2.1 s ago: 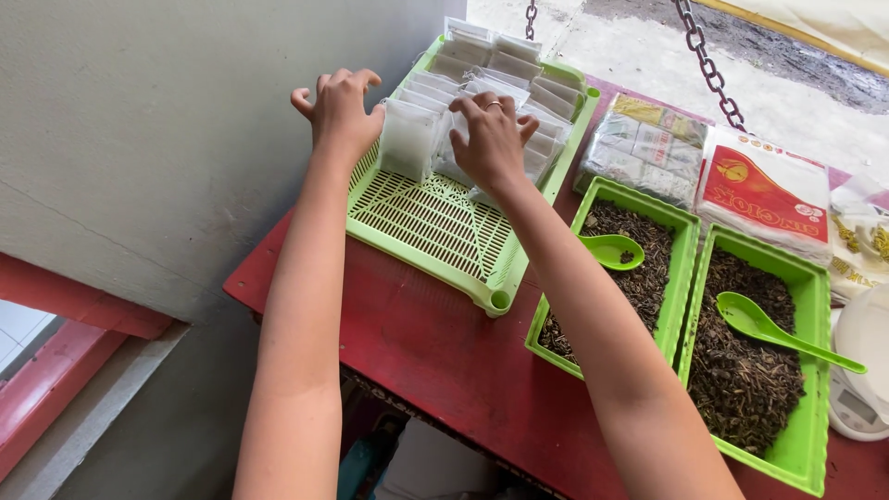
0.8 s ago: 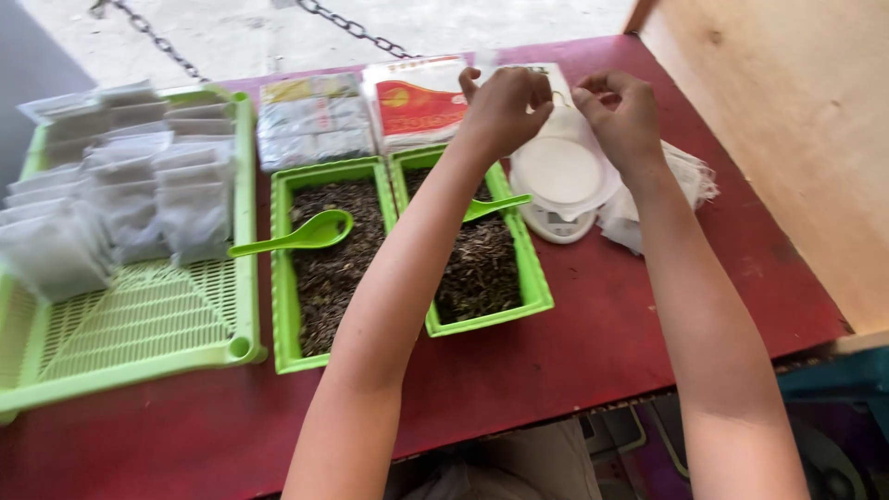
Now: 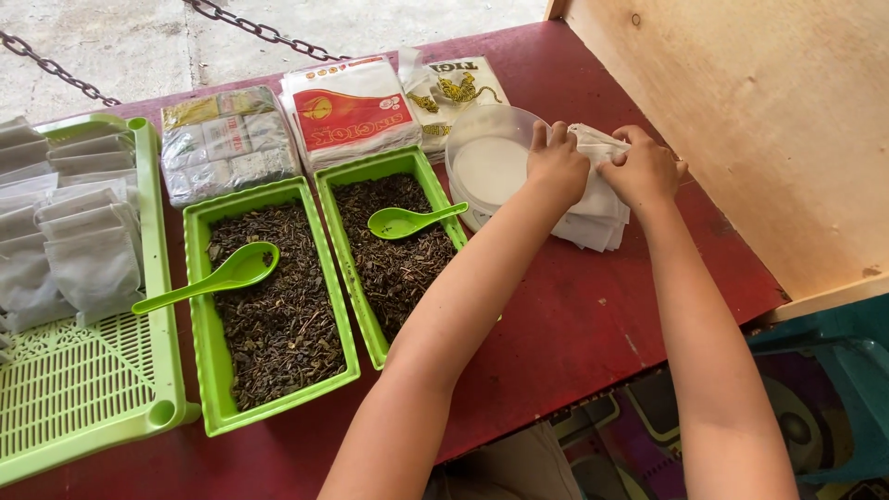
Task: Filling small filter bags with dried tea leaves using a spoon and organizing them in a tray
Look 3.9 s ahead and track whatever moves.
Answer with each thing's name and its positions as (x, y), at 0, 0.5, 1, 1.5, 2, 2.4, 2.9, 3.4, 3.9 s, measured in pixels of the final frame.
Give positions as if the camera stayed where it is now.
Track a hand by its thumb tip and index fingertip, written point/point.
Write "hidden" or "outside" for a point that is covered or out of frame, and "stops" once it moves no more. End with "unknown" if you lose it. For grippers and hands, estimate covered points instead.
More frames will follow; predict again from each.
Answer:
white drawstring filter bag: (599, 156) (576, 131) (368, 151) (289, 199) (305, 216) (305, 216) (285, 212) (291, 217) (292, 215)
left hand: (574, 170)/(571, 168) (542, 128)/(553, 120) (306, 127)/(272, 87) (267, 188)/(259, 187) (268, 219)/(232, 178) (307, 206)/(277, 203) (270, 201)/(263, 207) (286, 206)/(282, 210) (265, 206)/(262, 215)
right hand: (606, 164)/(613, 140) (596, 100)/(594, 109) (368, 104)/(365, 99) (314, 160)/(304, 145) (302, 191)/(318, 173) (300, 196)/(309, 177) (316, 163)/(297, 166) (289, 206)/(298, 195) (311, 201)/(310, 169)

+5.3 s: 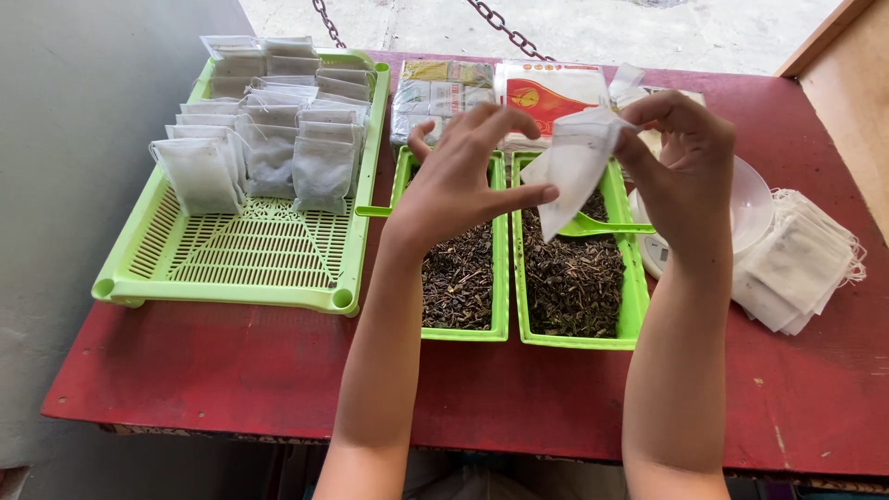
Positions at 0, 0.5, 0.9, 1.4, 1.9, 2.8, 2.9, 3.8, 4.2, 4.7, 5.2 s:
white drawstring filter bag: (571, 167) (559, 139) (554, 145) (566, 161) (565, 161) (529, 154) (528, 156) (530, 161) (530, 167) (531, 175) (529, 176)
green plastic spoon: (589, 226) (589, 226) (589, 226) (589, 226) (589, 226) (581, 220) (580, 219) (586, 177) (580, 212) (589, 210) (640, 171)
left hand: (558, 201)/(538, 143) (544, 154)/(530, 155) (528, 156)/(514, 160) (589, 215)/(563, 154) (562, 206)/(552, 149) (505, 178)/(508, 150) (505, 177)/(507, 153) (512, 183)/(513, 147) (510, 186)/(516, 153) (508, 191)/(517, 162) (516, 201)/(514, 172)
right hand: (611, 137)/(625, 126) (561, 158)/(572, 164) (576, 160)/(586, 159) (593, 148)/(596, 121) (594, 160)/(600, 132) (617, 230)/(615, 224) (617, 226)/(619, 218) (608, 178)/(599, 169) (595, 205)/(582, 194) (622, 179)/(624, 179) (718, 132)/(709, 151)

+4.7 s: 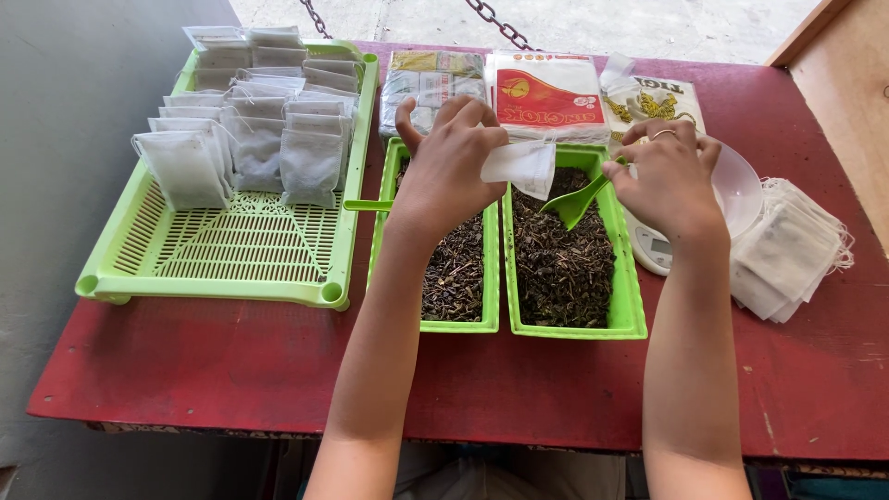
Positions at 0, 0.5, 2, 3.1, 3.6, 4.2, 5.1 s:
white drawstring filter bag: (520, 165) (518, 166) (504, 139) (509, 143) (512, 154) (531, 173) (528, 153)
green plastic spoon: (579, 201) (629, 160) (646, 91) (589, 197) (625, 169) (642, 137) (642, 88)
left hand: (497, 182)/(506, 152) (505, 193)/(503, 163) (514, 166)/(493, 144) (514, 166)/(493, 148) (512, 179)/(500, 165) (531, 205)/(509, 192) (545, 172)/(513, 171)
right hand: (612, 170)/(614, 169) (705, 120)/(697, 140) (734, 90)/(718, 100) (618, 160)/(625, 157) (683, 127)/(685, 134) (730, 98)/(717, 119) (736, 83)/(712, 82)

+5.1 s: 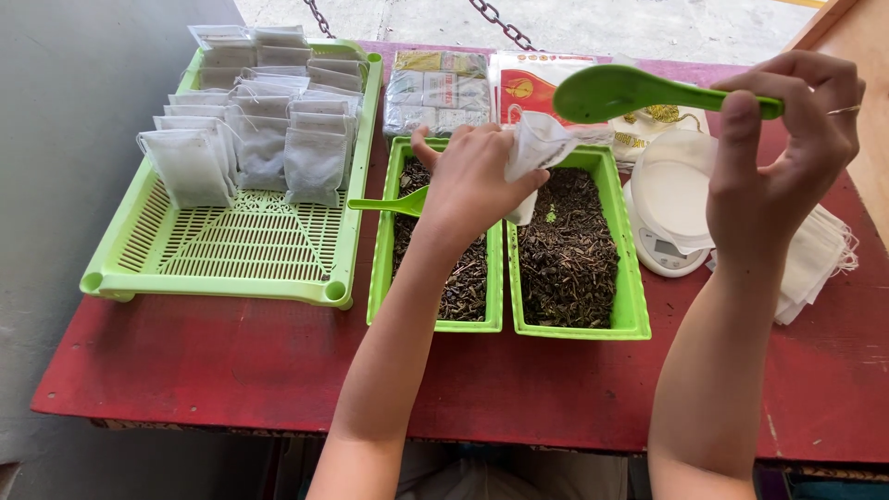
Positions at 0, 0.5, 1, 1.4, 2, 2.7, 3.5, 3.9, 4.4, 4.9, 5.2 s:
white drawstring filter bag: (532, 156) (515, 145) (529, 143) (555, 158) (566, 165) (586, 138) (597, 113) (601, 124) (596, 124) (581, 114) (586, 122)
green plastic spoon: (650, 93) (581, 193) (555, 204) stops
left hand: (549, 174)/(516, 174) (530, 160)/(501, 158) (539, 164)/(509, 149) (573, 180)/(541, 158) (550, 149)/(539, 152) (563, 186)/(552, 168) (550, 165)/(544, 170) (571, 187)/(550, 176) (569, 187)/(543, 187) (542, 173)/(531, 190) (552, 188)/(537, 182)
right hand: (741, 88)/(717, 87) (610, 158)/(622, 157) (587, 155)/(581, 145) (563, 151)/(572, 142) (592, 140)/(607, 128) (607, 144)/(610, 127) (574, 175)/(579, 151) (565, 183)/(568, 156) (564, 184)/(571, 179) (570, 195)/(580, 187) (575, 184)/(578, 169)

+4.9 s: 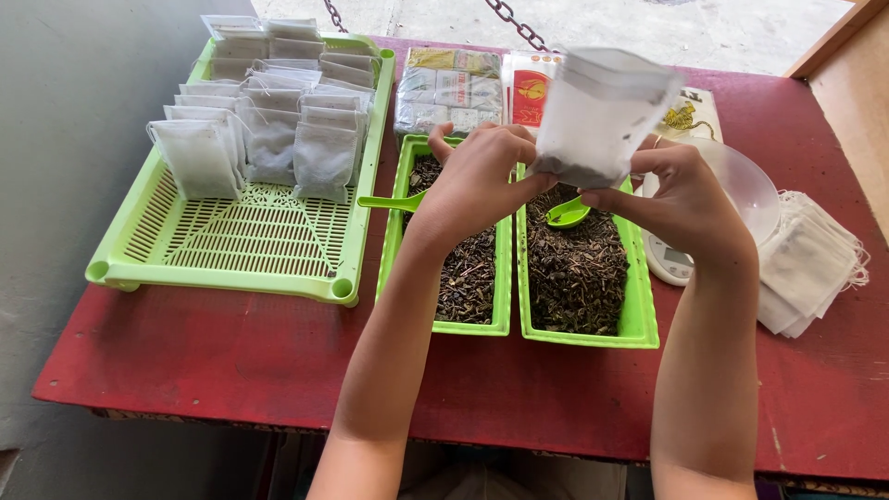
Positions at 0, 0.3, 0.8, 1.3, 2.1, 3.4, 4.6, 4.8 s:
white drawstring filter bag: (600, 118) (605, 127) (611, 144) (607, 146) (620, 154) (610, 160) (596, 181) (584, 192)
left hand: (558, 177)/(545, 194) (568, 192)/(552, 186) (590, 200)/(532, 198) (590, 179)/(549, 191) (580, 201)/(568, 198) (589, 176)/(555, 198) (595, 173)/(578, 162) (581, 165)/(580, 155)
right hand: (585, 200)/(595, 193) (590, 189)/(594, 174) (586, 190)/(588, 172) (582, 194)/(586, 188) (592, 182)/(599, 155) (598, 168)/(598, 153) (588, 167)/(603, 150) (605, 172)/(596, 147)

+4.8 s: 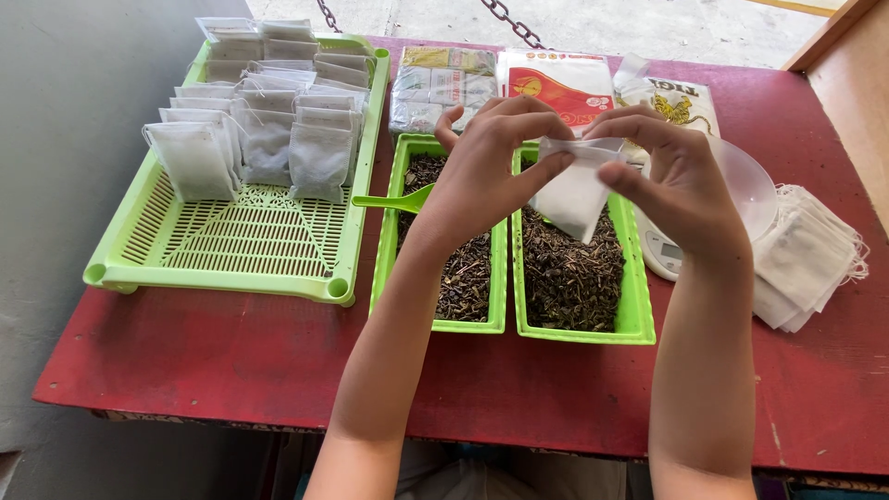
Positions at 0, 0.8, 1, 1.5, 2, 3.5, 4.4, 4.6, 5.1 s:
white drawstring filter bag: (575, 186) (576, 176) (569, 183) (565, 180) (574, 168) (563, 163) (560, 168) stops
left hand: (572, 159)/(571, 149) (580, 167)/(558, 144) (567, 156)/(564, 151) (556, 151)/(549, 148) (594, 226)/(569, 160) (525, 205)/(515, 170) (534, 211)/(512, 179) stops
right hand: (596, 166)/(587, 141) (595, 159)/(615, 147) (594, 156)/(613, 142) (595, 153)/(607, 145) (610, 151)/(621, 138) (610, 192)/(613, 184) (620, 151)/(634, 138) (614, 157)/(615, 140) (609, 170)/(610, 169)

